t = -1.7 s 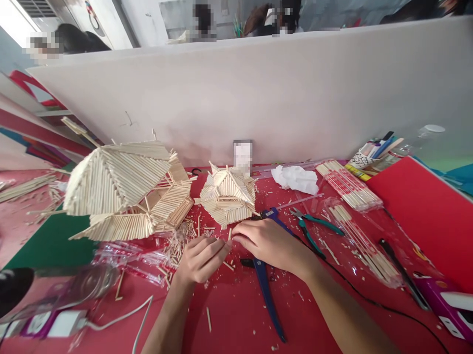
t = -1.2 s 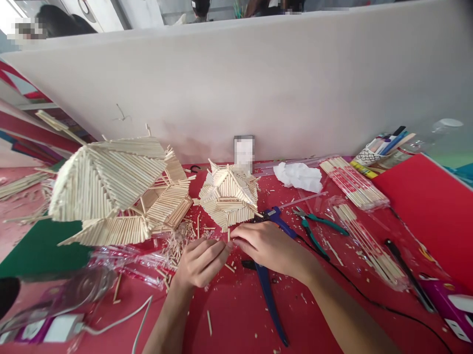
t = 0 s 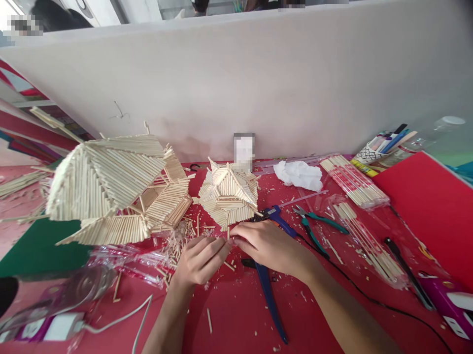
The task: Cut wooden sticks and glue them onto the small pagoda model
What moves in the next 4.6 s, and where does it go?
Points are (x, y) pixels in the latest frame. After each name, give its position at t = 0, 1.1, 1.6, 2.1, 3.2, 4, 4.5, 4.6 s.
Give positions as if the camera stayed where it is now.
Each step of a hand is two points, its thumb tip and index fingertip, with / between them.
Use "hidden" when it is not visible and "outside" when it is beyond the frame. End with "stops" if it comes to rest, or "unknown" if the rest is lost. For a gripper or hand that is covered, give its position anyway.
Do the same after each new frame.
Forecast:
light blue marker pen: hidden (264, 241) (263, 240) (261, 235) (261, 237) (274, 235) (257, 229) (257, 228)
right hand: (233, 239)/(231, 243) (279, 239)/(282, 252) (269, 241)/(268, 241) (271, 238)/(264, 240) (258, 239)/(253, 240) (261, 237)/(261, 236) (249, 230)/(247, 230) (249, 229)/(247, 231)

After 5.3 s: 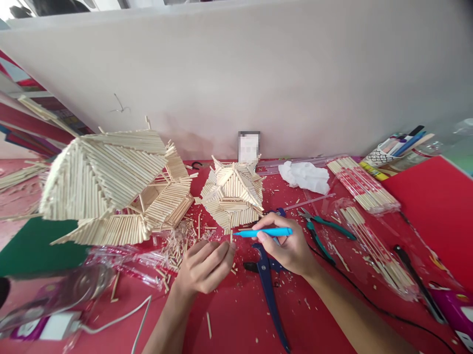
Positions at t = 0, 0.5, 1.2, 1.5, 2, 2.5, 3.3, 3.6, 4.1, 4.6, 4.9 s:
short wooden stick: (231, 237) (231, 237) (231, 237) (239, 249) (250, 248) (259, 247) (262, 263) (251, 256) (260, 262) stops
light blue marker pen: (264, 233) (263, 233) (266, 233) (318, 235) (280, 236) (290, 248) (286, 261) (297, 264) (288, 262) (279, 258) (286, 258)
left hand: (227, 251)/(234, 252) (227, 251)/(234, 252) (228, 250)/(233, 252) (232, 264)/(240, 264) (244, 260)/(246, 263) (252, 256)/(253, 253) (262, 270)/(254, 261) (255, 267)/(245, 254) (257, 272)/(248, 259) (261, 270)/(254, 261) (264, 271)/(255, 262)
right hand: (255, 234)/(252, 235) (255, 234)/(251, 235) (258, 234)/(255, 235) (316, 249)/(301, 238) (274, 246)/(270, 244) (272, 258)/(276, 255) (264, 276)/(272, 266) (291, 274)/(275, 256) (279, 275)/(276, 264) (264, 278)/(276, 265) (268, 277)/(283, 265)

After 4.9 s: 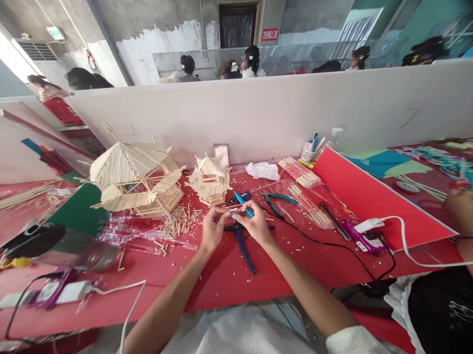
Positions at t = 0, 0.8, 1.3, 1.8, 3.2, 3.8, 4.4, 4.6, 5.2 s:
short wooden stick: (231, 209) (221, 206) (222, 209) (223, 212) (217, 208) (221, 208) (222, 211) hidden hidden
light blue marker pen: (243, 204) (244, 211) (242, 214) (239, 218) (242, 213) stops
dark blue long-handled cutter: (239, 235) (239, 235) (239, 235) (239, 235) (240, 235) (243, 214) (240, 216) (236, 216) (235, 217)
left hand: (230, 211)/(227, 214) (219, 207)/(216, 208) (223, 210)/(221, 211) (228, 214)/(227, 215) (217, 211)/(219, 214) (223, 213)/(225, 206) (223, 216)/(226, 209) (224, 219)/(228, 211) (222, 220)/(227, 211)
right hand: (232, 214)/(244, 212) (246, 212)/(241, 213) (243, 216)/(237, 216) (235, 220)/(232, 219) (232, 245)/(237, 220) (248, 221)/(241, 210) (240, 218)/(237, 222) (237, 219)/(238, 223) (235, 219)/(239, 221)

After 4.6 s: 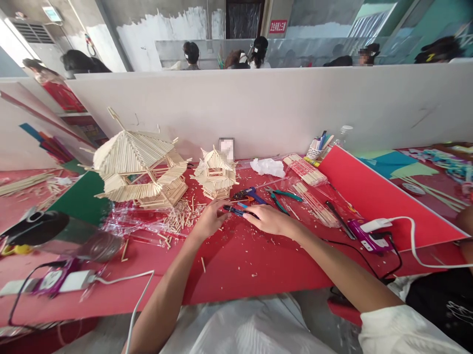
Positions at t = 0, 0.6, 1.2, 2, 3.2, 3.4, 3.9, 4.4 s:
dark blue long-handled cutter: (242, 211) (241, 212) (240, 211) (239, 212) (237, 214) (238, 214) (240, 215) (235, 223)
left hand: (229, 214)/(233, 206) (227, 214)/(232, 206) (226, 214)/(231, 206) (224, 214)/(232, 206) (221, 215)/(231, 208) (223, 214)/(231, 208) (219, 208)/(227, 207) (219, 211)/(223, 212)
right hand: (243, 214)/(244, 218) (241, 214)/(244, 216) (241, 213)/(245, 215) (240, 215)/(247, 213) (237, 215)/(246, 220) (238, 214)/(246, 218) (240, 216)/(250, 217) (233, 224)/(241, 217)

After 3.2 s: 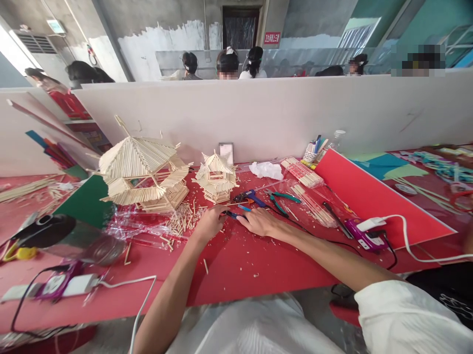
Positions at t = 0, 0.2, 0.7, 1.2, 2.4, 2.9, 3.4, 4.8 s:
dark blue long-handled cutter: (238, 216) (239, 216) (241, 217) (236, 225) (237, 233) stops
blue hot glue gun: (248, 196) (248, 196) (248, 196) (248, 196) (258, 188) (260, 194) hidden (244, 195)
right hand: (238, 217)/(247, 222) (239, 216)/(247, 220) (241, 218)/(250, 218) (234, 226)/(242, 219) (264, 191)/(261, 195) (267, 198)/(261, 203) unknown

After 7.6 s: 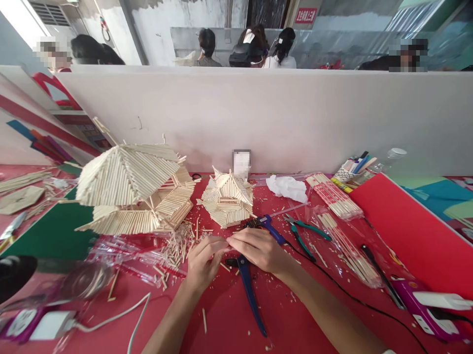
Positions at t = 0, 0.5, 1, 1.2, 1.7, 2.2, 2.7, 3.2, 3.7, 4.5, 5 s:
short wooden stick: (228, 246) (227, 239) (227, 235) (227, 235) (227, 234) (233, 229) (228, 227) stops
left hand: (224, 248)/(229, 247) (223, 242)/(227, 242) (223, 241)/(227, 240) (223, 241)/(227, 241) (220, 242)/(228, 240) (210, 235)/(214, 231) (216, 232)/(218, 224) stops
right hand: (234, 248)/(223, 243) (235, 243)/(226, 241) (236, 244)/(228, 242) (234, 246)/(227, 242) (235, 240)/(227, 239) (238, 230)/(232, 230) (232, 229)/(227, 228) stops

